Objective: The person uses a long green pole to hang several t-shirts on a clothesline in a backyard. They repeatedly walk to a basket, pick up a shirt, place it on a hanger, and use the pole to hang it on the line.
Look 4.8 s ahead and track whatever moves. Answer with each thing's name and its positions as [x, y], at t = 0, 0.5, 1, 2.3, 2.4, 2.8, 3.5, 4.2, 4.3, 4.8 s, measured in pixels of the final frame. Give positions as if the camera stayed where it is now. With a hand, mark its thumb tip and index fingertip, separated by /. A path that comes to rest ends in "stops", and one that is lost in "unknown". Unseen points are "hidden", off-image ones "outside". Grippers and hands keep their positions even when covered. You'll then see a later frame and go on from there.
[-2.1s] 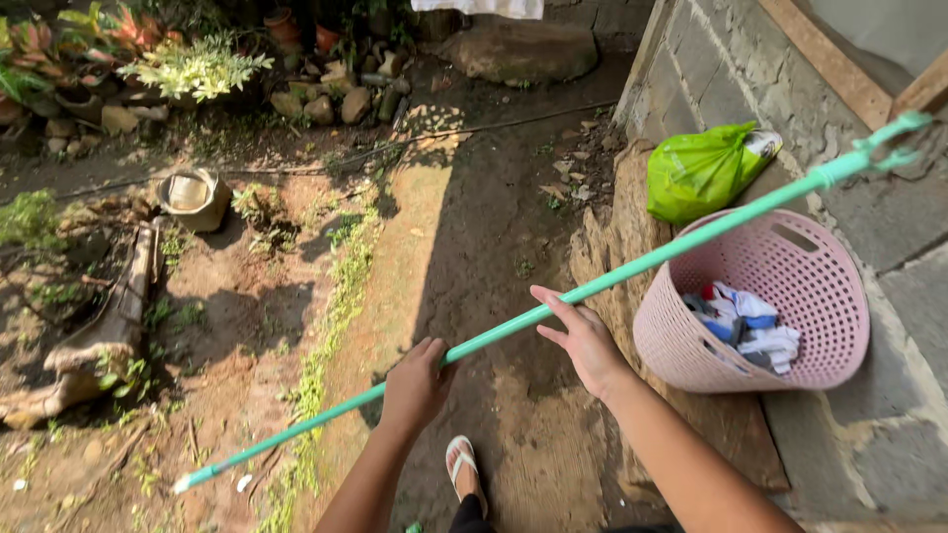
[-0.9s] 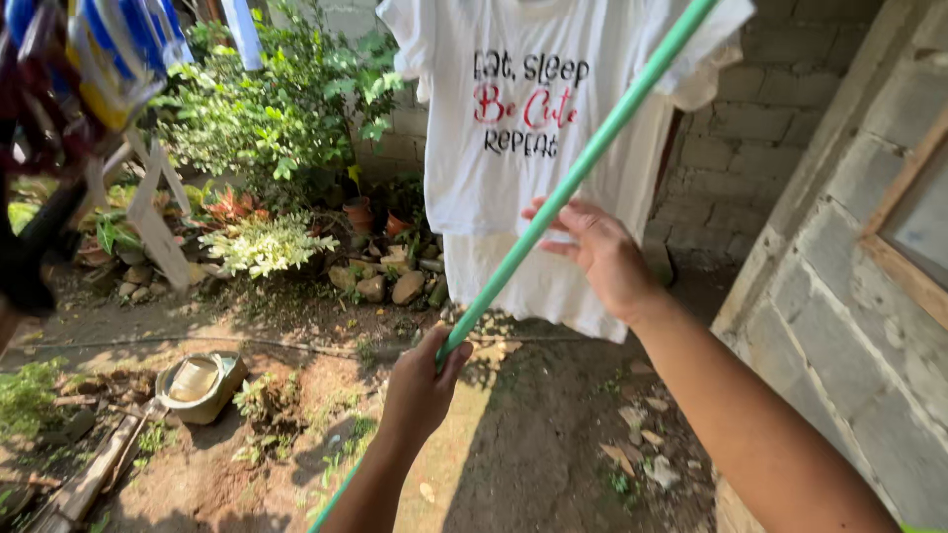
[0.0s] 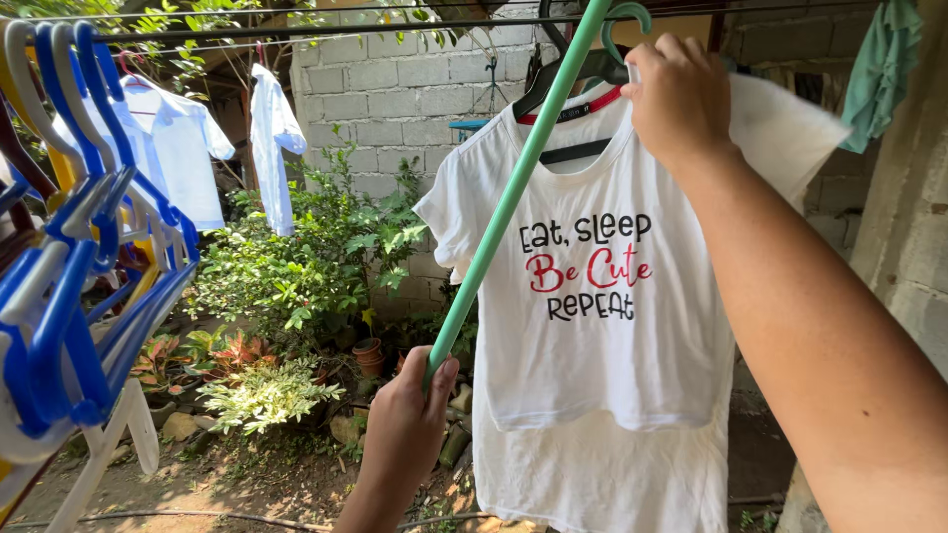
long green forked pole: [511, 200] [495, 239] [460, 341] hidden hidden hidden hidden hidden hidden hidden
white slogan t-shirt on black hanger: [590, 264] [546, 306] [534, 427] outside outside hidden hidden hidden hidden hidden
left hand: [451, 364]/[443, 370] [424, 449]/[419, 479] outside unknown
right hand: [629, 87]/[636, 71] [581, 148]/[586, 127] [556, 299]/[556, 274] outside outside unknown

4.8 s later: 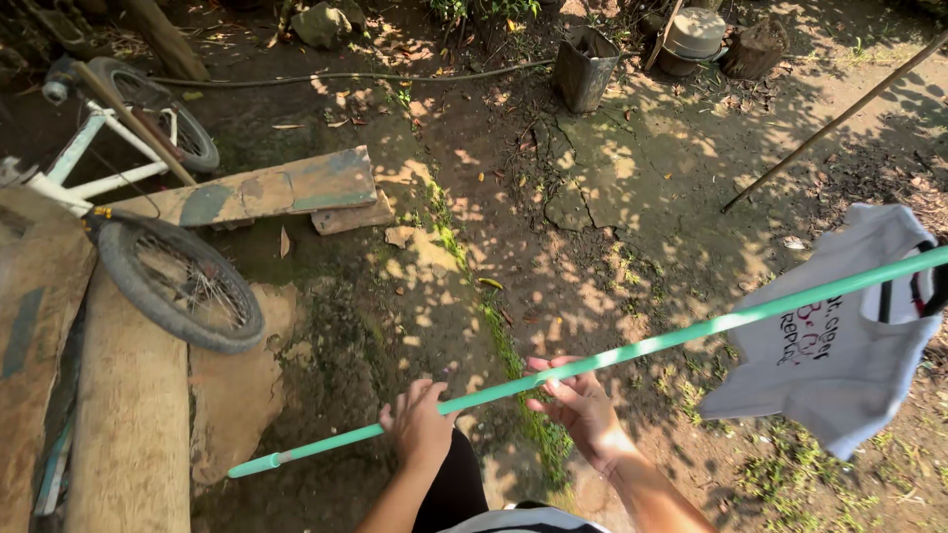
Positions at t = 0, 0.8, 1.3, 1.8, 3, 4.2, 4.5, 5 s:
long green forked pole: [607, 358] [616, 173] [638, 103] [667, 104] [931, 185] outside outside outside
white slogan t-shirt on black hanger: [827, 333] [747, 127] [770, 28] [795, 33] outside outside outside outside
left hand: [457, 409]/[442, 383] [490, 203]/[485, 192] [516, 147]/[510, 139] [537, 108]/[538, 101] [760, 159]/[743, 154] outside outside outside
right hand: [556, 377]/[557, 363] [595, 176]/[598, 171] [634, 98]/[636, 94] [683, 97]/[688, 99] [902, 153]/[912, 165] outside outside outside

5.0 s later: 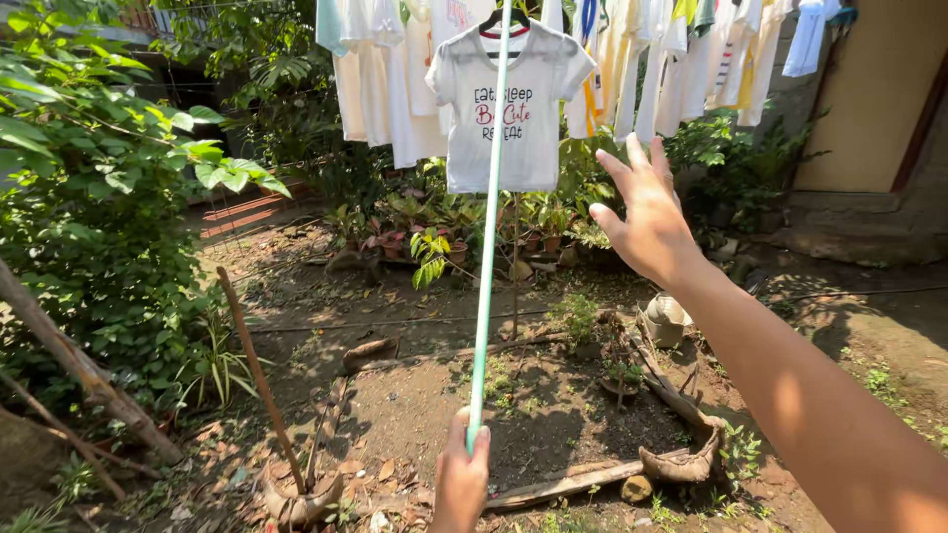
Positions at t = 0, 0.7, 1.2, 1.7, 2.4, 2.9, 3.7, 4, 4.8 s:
long green forked pole: [490, 222] [449, 74] [436, 40] [430, 47] [461, 52] [479, 80] [612, 323] [773, 453] hidden
white slogan t-shirt on black hanger: [505, 107] [444, 34] [444, 48] [422, 58] [452, 52] [452, 52] hidden hidden hidden
left hand: [485, 431]/[476, 416] [454, 181]/[451, 181] [443, 129]/[440, 133] [449, 129]/[444, 132] [478, 159]/[470, 155] [490, 175]/[486, 179] outside outside outside
right hand: [595, 213]/[602, 155] [594, 157]/[595, 103] [580, 154]/[580, 102] [589, 150]/[587, 100] [570, 166]/[566, 118] [571, 185]/[572, 136] [591, 328]/[586, 322] [738, 448]/[732, 442] unknown

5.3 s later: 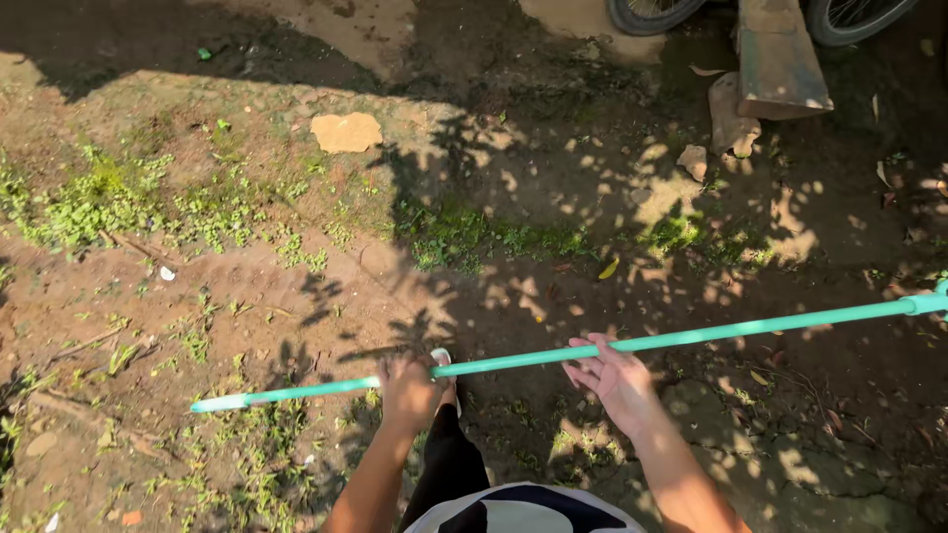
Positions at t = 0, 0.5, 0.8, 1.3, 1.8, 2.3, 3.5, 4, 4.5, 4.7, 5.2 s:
long green forked pole: [578, 352] [553, 205] [568, 124] outside outside outside outside outside outside outside outside
left hand: [451, 376]/[435, 362] [454, 221]/[441, 213] [482, 153]/[469, 147] [492, 33]/[480, 36] outside outside outside outside outside outside outside
right hand: [604, 342]/[593, 339] [590, 191]/[580, 193] [603, 106]/[590, 112] outside outside outside outside outside outside outside outside

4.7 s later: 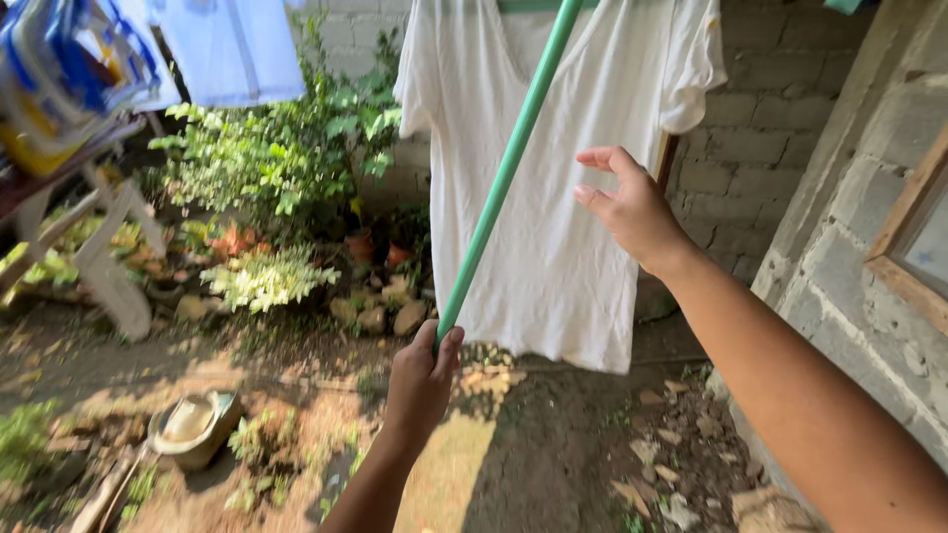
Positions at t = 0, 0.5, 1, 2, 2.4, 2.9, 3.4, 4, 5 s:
long green forked pole: [508, 166] [497, 69] [449, 65] [373, 365] [334, 492] outside outside hidden hidden
white V-neck t-shirt on green hanger: [545, 178] [545, 178] [574, 146] [475, 336] [453, 422] outside outside hidden hidden
left hand: [457, 333]/[454, 350] [444, 246]/[442, 264] [402, 253]/[402, 264] outside outside outside unknown
right hand: [580, 193]/[581, 163] outside outside [483, 235]/[489, 233] [439, 358]/[443, 351] [305, 528]/[303, 509] outside unknown

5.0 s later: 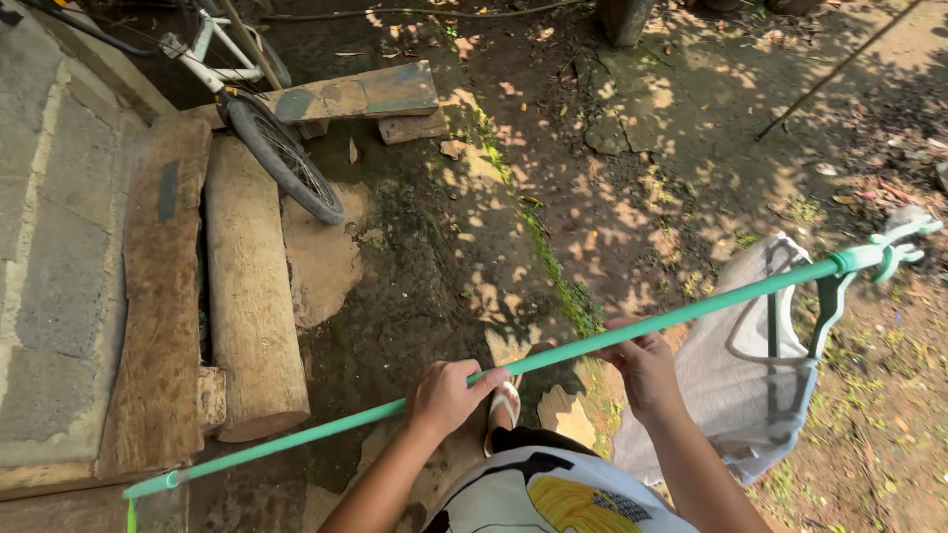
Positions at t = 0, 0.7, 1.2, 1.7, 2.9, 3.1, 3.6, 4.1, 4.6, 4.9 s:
long green forked pole: [548, 357] [517, 180] [590, 96] [690, 77] [913, 99] outside outside outside outside outside
white V-neck t-shirt on green hanger: [726, 370] [665, 115] [703, 61] [809, 51] outside outside outside outside outside outside
left hand: [506, 374]/[465, 393] [495, 173]/[473, 196] [572, 91]/[558, 111] [602, 95]/[590, 95] [790, 92]/[765, 95] [852, 82]/[831, 84] [911, 114]/[901, 113] outside outside outside
right hand: [615, 339]/[612, 327] [562, 186]/[559, 185] [594, 94]/[603, 91] [679, 76]/[692, 73] [895, 82]/[905, 95] [909, 73]/[917, 90] outside outside outside outside

